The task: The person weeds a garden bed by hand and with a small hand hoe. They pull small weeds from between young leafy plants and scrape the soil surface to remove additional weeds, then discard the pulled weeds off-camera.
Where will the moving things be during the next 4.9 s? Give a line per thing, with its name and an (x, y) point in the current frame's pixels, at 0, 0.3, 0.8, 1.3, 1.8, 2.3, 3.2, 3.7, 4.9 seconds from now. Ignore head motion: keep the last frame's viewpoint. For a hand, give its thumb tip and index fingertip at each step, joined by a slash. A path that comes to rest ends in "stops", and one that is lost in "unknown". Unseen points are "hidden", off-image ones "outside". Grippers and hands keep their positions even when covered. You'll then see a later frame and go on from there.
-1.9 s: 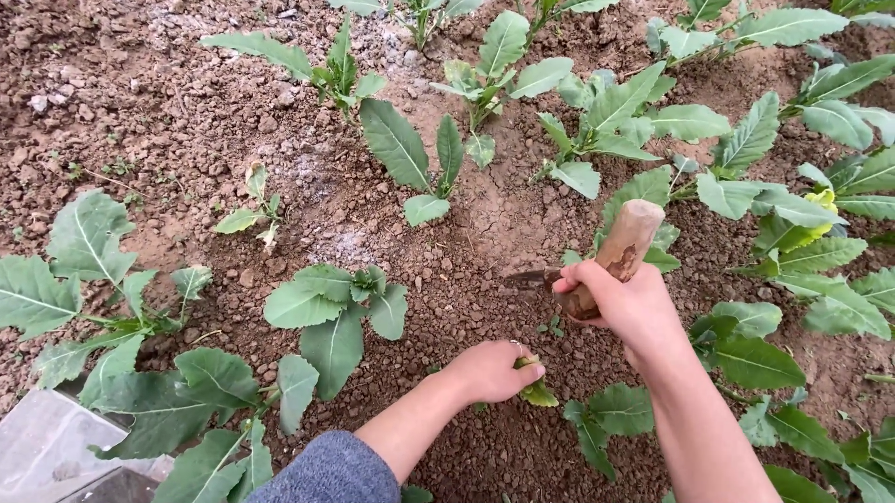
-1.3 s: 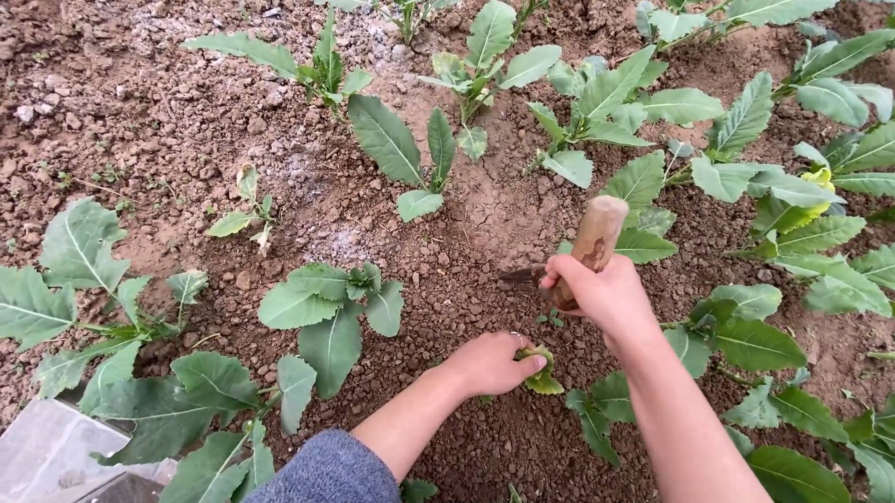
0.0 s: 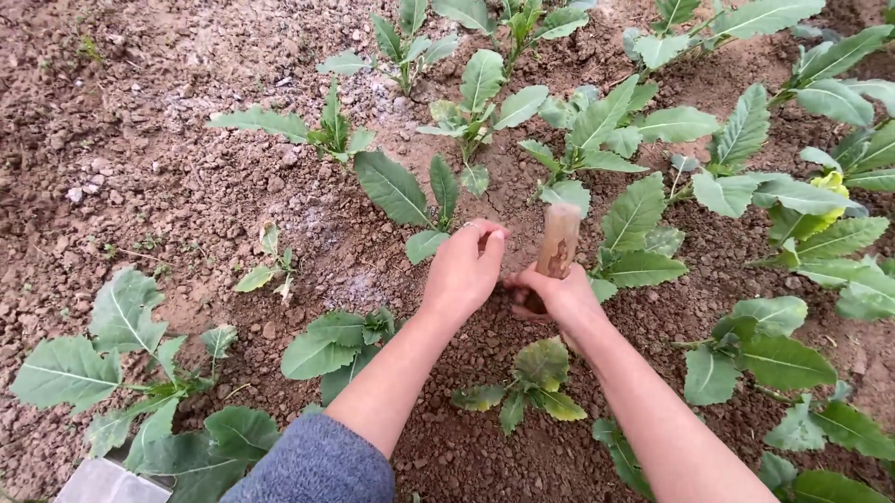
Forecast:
small hand hoe with wooden handle: (551, 265) (559, 259) (534, 240) (555, 220) (544, 230) (567, 256) (617, 235) (580, 259) (572, 232)
left hand: (496, 233)/(507, 236) (489, 227)/(498, 229) (468, 213)/(474, 215) (455, 210)/(463, 212) (455, 213)/(464, 214) (468, 228)/(475, 229) (475, 237)/(485, 240) (478, 237)/(491, 240) (480, 243)/(486, 243)
right hand: (509, 270)/(519, 283) (519, 255)/(525, 270) (504, 249)/(512, 260) (516, 226)/(526, 240) (506, 240)/(520, 253) (543, 249)/(556, 263) (564, 253)/(575, 267) (547, 271)/(554, 283) (534, 244)/(547, 256)

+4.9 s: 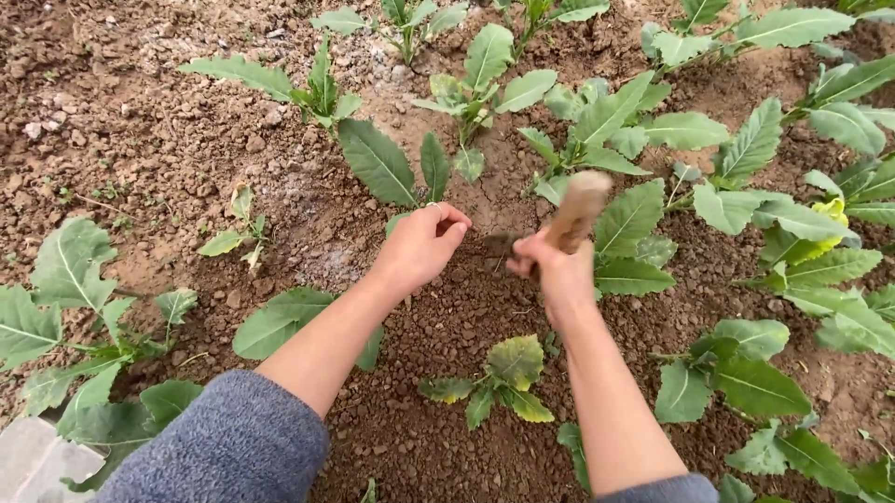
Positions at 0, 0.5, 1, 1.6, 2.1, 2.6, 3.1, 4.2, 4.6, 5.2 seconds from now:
small hand hoe with wooden handle: (559, 235) (554, 225) (539, 234) (518, 236) (567, 237) (613, 236) (616, 245) (551, 263) (554, 303) (640, 329)
left hand: (461, 236)/(469, 236) (465, 231)/(472, 234) (457, 226)/(465, 227) (416, 202)/(430, 200) (415, 207)/(429, 204) (435, 208)/(449, 204) (438, 209)/(454, 206) (453, 224)/(466, 223) (459, 238)/(473, 237) (690, 232)/(658, 263)
right hand: (518, 243)/(530, 257) (510, 236)/(519, 248) (501, 235)/(513, 247) (487, 231)/(497, 240) (522, 227)/(528, 240) (567, 229)/(579, 241) (576, 234)/(585, 246) (509, 263)/(518, 277) (503, 298)/(516, 311) (558, 334)/(549, 336)

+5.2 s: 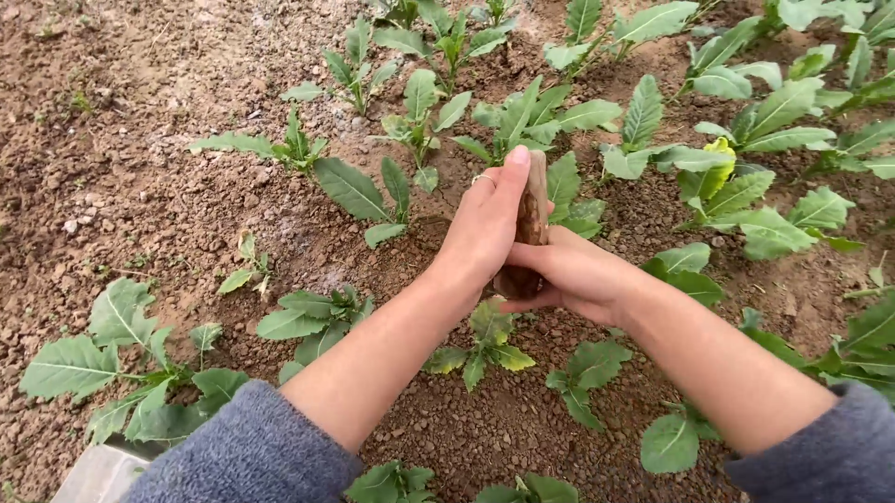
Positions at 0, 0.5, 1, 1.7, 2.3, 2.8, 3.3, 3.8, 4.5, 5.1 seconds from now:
small hand hoe with wooden handle: (530, 231) (663, 306) (634, 316) (692, 335) (651, 334) (575, 326) (576, 318) (567, 319) (507, 291) (473, 295)
left hand: (525, 149)/(540, 189) (637, 181)/(647, 228) (599, 201)/(621, 244) (816, 370)/(758, 305) (495, 249)/(508, 224) (394, 252)/(392, 247) (405, 246)/(383, 267) (379, 261)/(367, 275) (350, 279)/(358, 275) (348, 280)/(356, 288)
right hand: (471, 243)/(478, 258) (610, 306)/(591, 317) (624, 329)/(590, 324) (658, 313)/(609, 335) (634, 352)/(629, 334) (551, 331)/(564, 311) (551, 325)/(559, 302) (557, 335)/(559, 309) (504, 310)/(502, 282) (466, 316)/(475, 287)

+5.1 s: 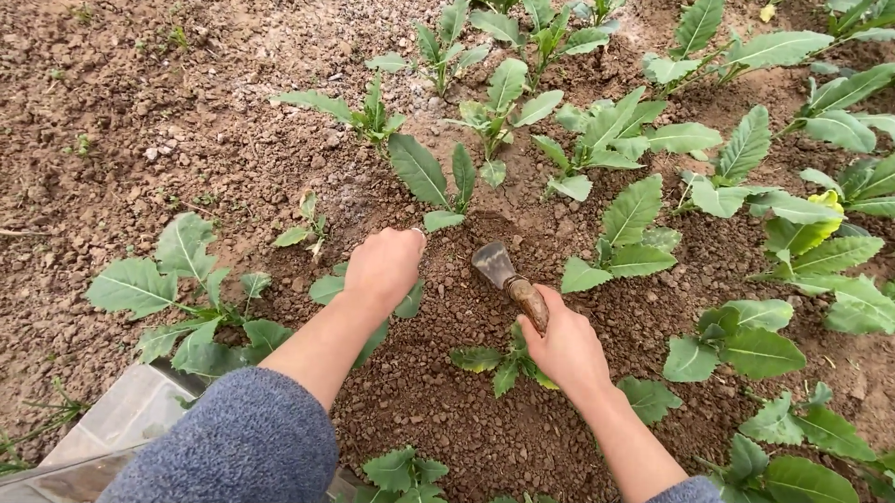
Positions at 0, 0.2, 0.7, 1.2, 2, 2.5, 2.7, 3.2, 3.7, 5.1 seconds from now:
small hand hoe with wooden handle: (529, 302) (524, 312) (499, 319) (489, 333) (492, 370) (458, 354) (494, 335) (551, 284) (542, 279) (642, 326)
left hand: (405, 259)/(411, 269) (406, 260)/(414, 267) (410, 255)/(410, 263) (408, 260)/(411, 265) (412, 257)/(415, 262) (417, 256)/(420, 262) (413, 256)/(417, 264) (421, 257)/(422, 267) (417, 261)/(420, 269) (424, 257)/(429, 271)
right hand: (517, 322)/(530, 294) (519, 329)/(529, 301) (495, 340)/(502, 309) (486, 355)/(490, 321) (516, 391)/(492, 359) (459, 373)/(464, 339) (481, 353)/(494, 324) (527, 297)/(548, 279) (523, 287)/(543, 265) (642, 347)/(635, 308)

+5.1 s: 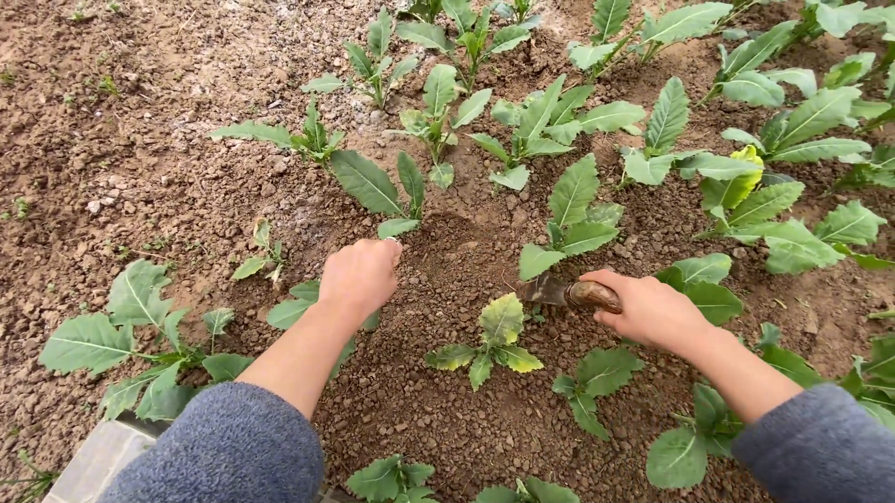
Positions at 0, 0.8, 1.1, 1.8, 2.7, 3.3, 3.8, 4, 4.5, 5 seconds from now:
small hand hoe with wooden handle: (593, 296) (468, 293) (439, 297) (476, 346) (572, 422) (646, 492) (574, 477) (644, 486) outside outside
left hand: (379, 265)/(385, 278) (368, 261)/(378, 266) (371, 262)/(378, 271) (389, 262)/(394, 274) (445, 323)/(445, 331) (418, 347)/(415, 355) (416, 348)/(410, 361) (414, 349)/(410, 359) (429, 352)/(432, 361) (427, 351)/(432, 362)
right hand: (595, 317)/(585, 281) (478, 310)/(461, 282) (448, 315)/(435, 283) (497, 366)/(469, 329) (584, 463)/(578, 416) outside/(654, 493) outside/(585, 471) outside/(650, 477) outside outside

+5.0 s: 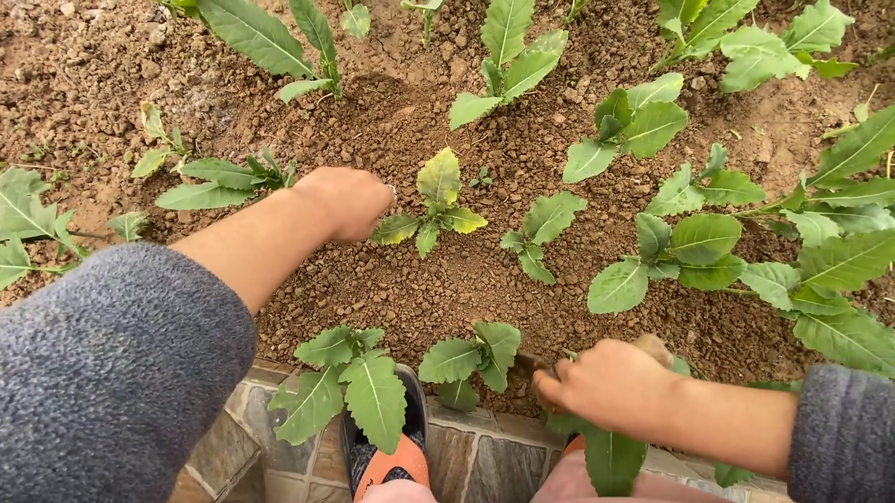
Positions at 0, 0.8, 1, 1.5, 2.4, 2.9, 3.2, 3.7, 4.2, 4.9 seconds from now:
small hand hoe with wooden handle: (552, 384) (595, 243) (590, 196) (555, 135) (467, 115) (442, 108) (439, 111) (454, 120) (416, 159) (370, 157)
left hand: (355, 219)/(363, 230) (366, 209)/(374, 214) (367, 208)/(371, 212) (349, 215)/(354, 214) (353, 205)/(364, 203) (352, 211)/(362, 206) (349, 207)/(360, 205) (346, 206)/(356, 205) (296, 160)/(308, 158) (248, 172)/(245, 165)
right hand: (600, 385)/(541, 367) (628, 267)/(610, 232) (618, 214)/(600, 201) (583, 146)/(567, 131) (462, 134)/(475, 103) (433, 126)/(454, 97) (427, 134)/(447, 108) (457, 143)/(460, 111) (442, 171)/(422, 145) (394, 172)/(377, 145)

